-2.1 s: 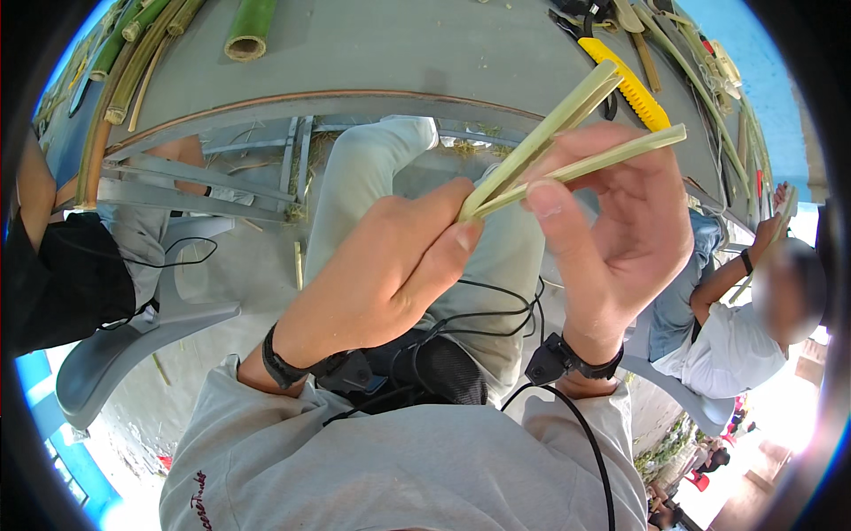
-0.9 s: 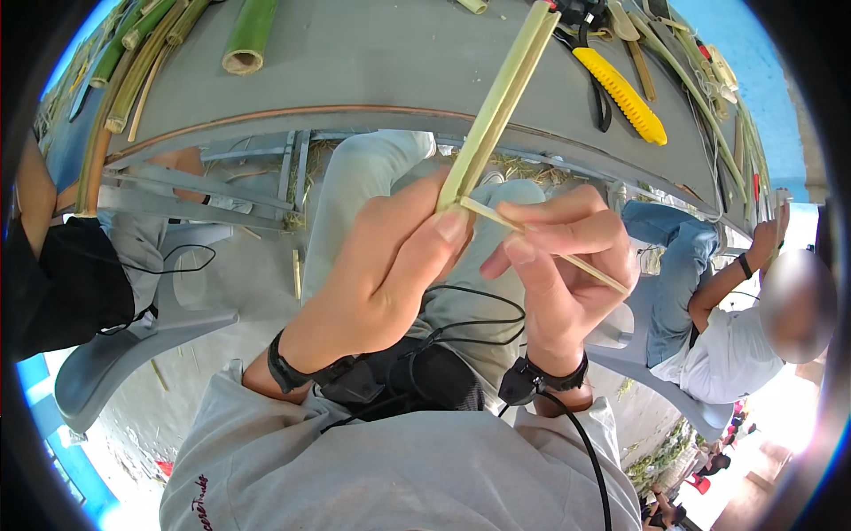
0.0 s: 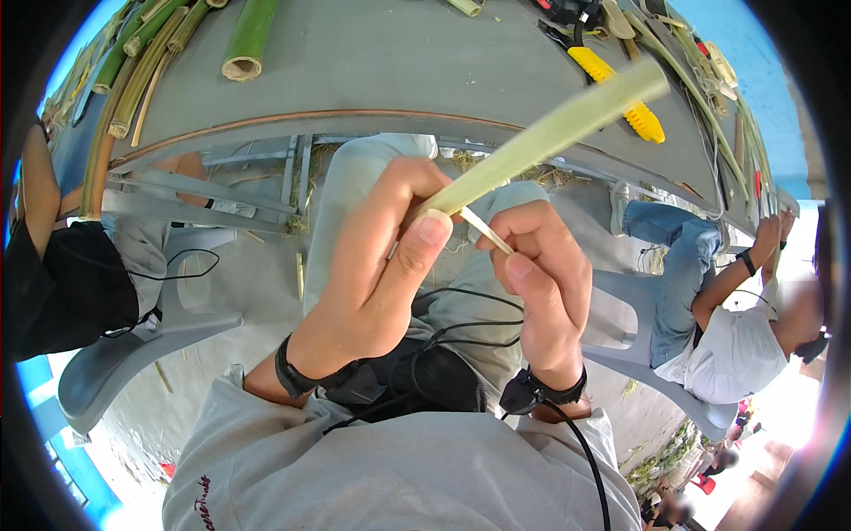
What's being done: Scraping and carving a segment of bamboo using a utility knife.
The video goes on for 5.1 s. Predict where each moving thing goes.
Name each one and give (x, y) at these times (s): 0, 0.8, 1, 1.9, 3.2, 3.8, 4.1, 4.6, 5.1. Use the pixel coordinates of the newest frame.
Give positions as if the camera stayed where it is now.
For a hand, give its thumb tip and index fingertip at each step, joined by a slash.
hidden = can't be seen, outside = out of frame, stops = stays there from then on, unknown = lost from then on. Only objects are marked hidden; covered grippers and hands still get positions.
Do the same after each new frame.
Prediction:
slotted pale bamboo segment: (495, 170) (381, 147) (378, 148) (363, 166) (404, 178) (403, 191) stops
thin bamboo strip: (497, 240) hidden hidden hidden (501, 190) (519, 185) (531, 185) (523, 197) (514, 202)
left hand: (462, 227)/(451, 212) (412, 163)/(413, 166) (411, 161)/(412, 156) (360, 133)/(385, 172) (408, 173)/(409, 191) (413, 180)/(407, 196) stops
right hand: (509, 257)/(487, 246) (459, 249)/(464, 252) (462, 249)/(460, 259) (470, 283)/(455, 287) (505, 200)/(500, 211) (523, 191)/(512, 193) (535, 183)/(524, 192) (528, 193)/(533, 219) (517, 199)/(531, 221)

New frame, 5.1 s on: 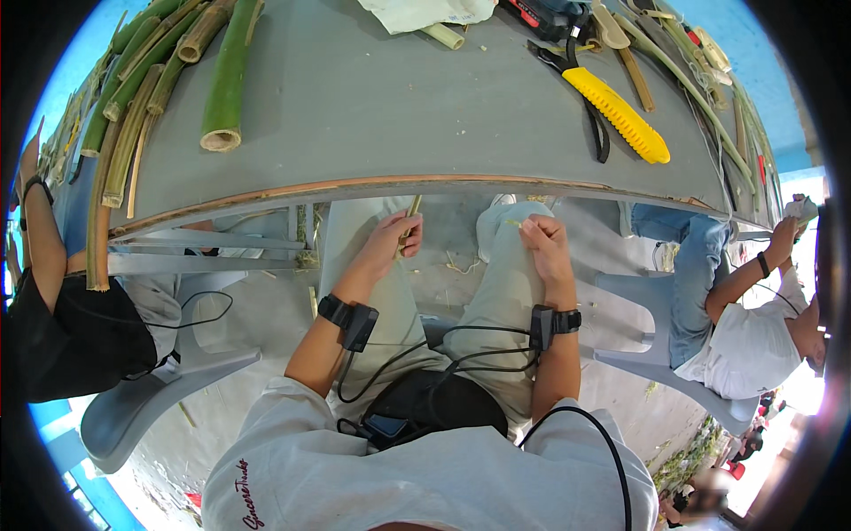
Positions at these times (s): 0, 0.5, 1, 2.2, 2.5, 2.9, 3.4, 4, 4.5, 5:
thin bamboo strip: (520, 226) (518, 230) (523, 236) (539, 228) (522, 231) (525, 228) (525, 218) (530, 206) (524, 218) (522, 218)
right hand: (523, 223)/(539, 244) (517, 228)/(536, 246) (521, 226)/(537, 244) (559, 205)/(548, 214) (539, 206)/(518, 207) (544, 204)/(517, 210) (537, 208)/(516, 202) (532, 215)/(521, 205) (530, 217)/(518, 212) (529, 214)/(518, 212)

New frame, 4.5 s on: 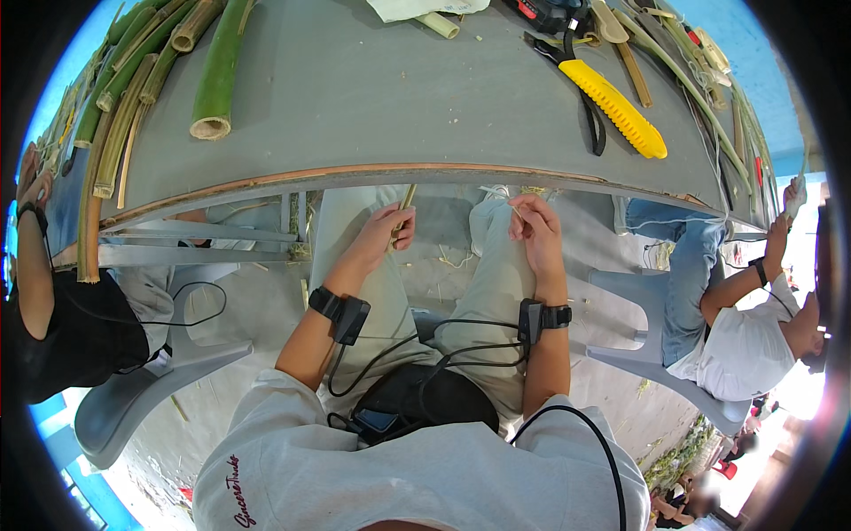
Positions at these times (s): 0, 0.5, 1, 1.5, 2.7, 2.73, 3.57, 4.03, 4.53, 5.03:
slotted pale bamboo segment: (402, 215) (404, 213) (405, 214) (405, 214) (406, 213) (407, 212) (456, 242) (542, 386) (475, 68) (459, 108)
left hand: (411, 209)/(405, 224) (413, 209)/(407, 224) (414, 210)/(408, 224) (413, 209)/(408, 225) (414, 210)/(409, 225) (414, 210)/(409, 225) (451, 251)/(455, 263) (496, 392)/(505, 354) (396, 84)/(399, 58) (454, 140)/(396, 88)
right hand: (523, 211)/(512, 206) (522, 208)/(511, 206) (520, 207)/(510, 206) (518, 205)/(510, 207) (518, 209)/(510, 206) (517, 210)/(509, 207) (545, 224)/(523, 222) (648, 411)/(674, 398) (636, 74)/(620, 51) (584, 52)/(567, 46)

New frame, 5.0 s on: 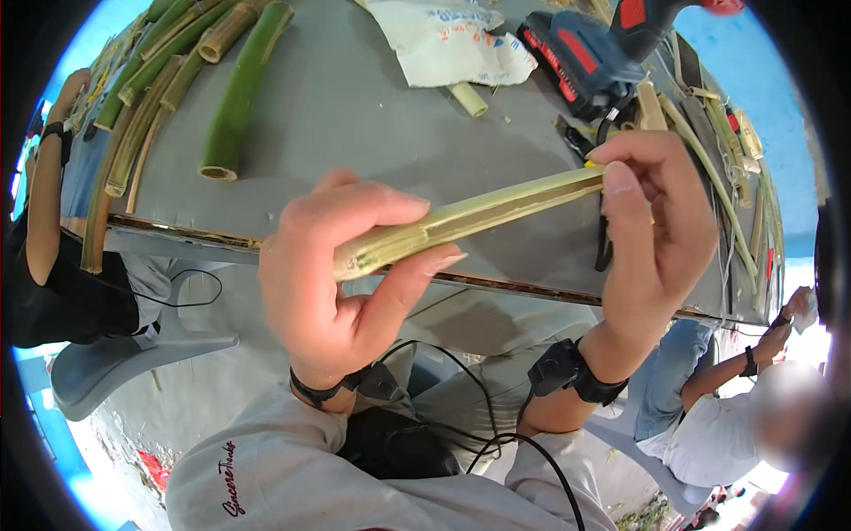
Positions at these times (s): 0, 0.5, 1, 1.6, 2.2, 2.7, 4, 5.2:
slotted pale bamboo segment: (465, 218) (479, 232) (459, 201) (371, 239) (448, 251) (445, 251) (445, 289) (437, 260)
sheet of sandpaper: (449, 44) (449, 44) (449, 44) (442, 28) (613, 176) (549, 165) (608, 149) (504, 159)
left hand: (452, 251)/(399, 197) (462, 272)/(409, 231) (420, 245)/(364, 218) (351, 308)/(289, 257) (391, 285)/(361, 252) (400, 292)/(378, 252) (396, 286)/(370, 262) (423, 284)/(368, 246)
right hand: (616, 167)/(601, 153) (599, 161)/(591, 164) (575, 169)/(570, 136) (475, 153)/(475, 79) (696, 179)/(726, 154) (612, 184)/(624, 161) (684, 178)/(702, 162) (555, 250)/(550, 221)

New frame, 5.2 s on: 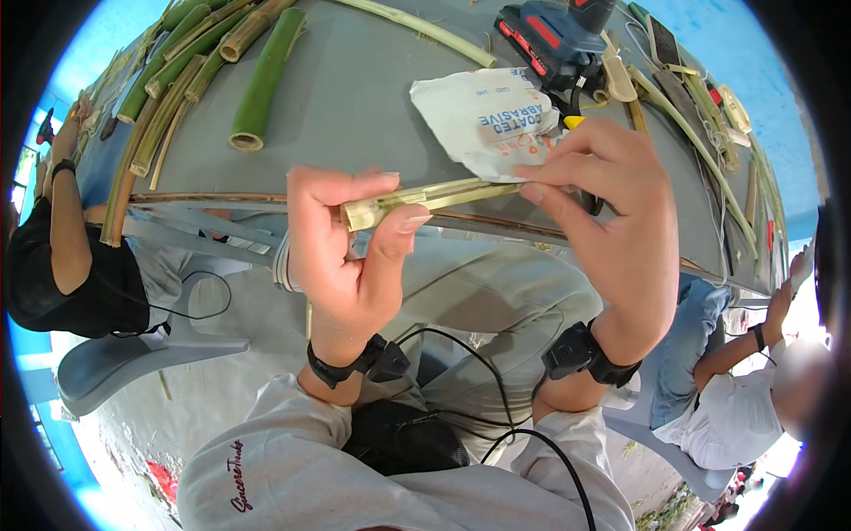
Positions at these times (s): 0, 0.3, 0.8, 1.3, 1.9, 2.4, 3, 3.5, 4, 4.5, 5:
slotted pale bamboo segment: (432, 196) (411, 210) (452, 191) (430, 223) (480, 195) (458, 194) (457, 193) (439, 227) (458, 194) (459, 197) (462, 201)
sheet of sandpaper: (485, 119) (447, 126) (475, 83) (415, 119) (535, 54) (457, 111) (466, 97) (422, 130) (457, 94) (478, 89) (478, 85)
left hand: (421, 217)/(373, 189) (450, 219)/(389, 203) (465, 234)/(410, 213) (460, 222)/(420, 209) (454, 236)/(450, 212) (455, 224)/(435, 218) (455, 226)/(426, 232) (456, 226)/(423, 236) (453, 225)/(424, 238) (457, 234)/(427, 241) (451, 236)/(427, 248)
right hand: (539, 196)/(529, 165) (483, 215)/(467, 194) (541, 159)/(543, 140) (521, 205)/(499, 187) (601, 128)/(613, 113) (510, 193)/(476, 167) (517, 181)/(490, 158) (507, 197)/(480, 179) (510, 166)/(495, 141) (519, 152)/(508, 134) (528, 134)/(526, 125)

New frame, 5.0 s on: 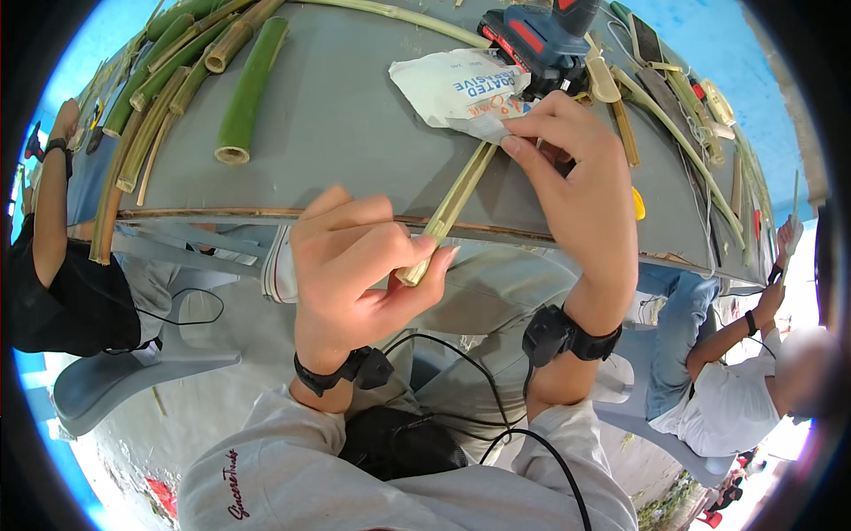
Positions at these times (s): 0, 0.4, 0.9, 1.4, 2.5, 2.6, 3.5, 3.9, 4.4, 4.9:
slotted pale bamboo segment: (449, 208) (446, 210) (447, 210) (448, 217) (437, 219) (436, 219) (437, 217) (437, 219) (439, 218) (445, 216)
left hand: (439, 244)/(417, 257) (434, 246)/(410, 259) (427, 248)/(406, 263) (425, 251)/(403, 264) (417, 256)/(406, 256) (418, 256)/(406, 256) (423, 253)/(406, 255) stops
right hand: (513, 139)/(510, 130) (511, 145)/(508, 130) (512, 138)/(514, 122) (510, 149)/(517, 139) (488, 198)/(500, 191) (487, 194)/(500, 188) (488, 182)/(499, 176) (494, 181)/(497, 172) (489, 182)/(499, 175) (511, 146)/(521, 145)

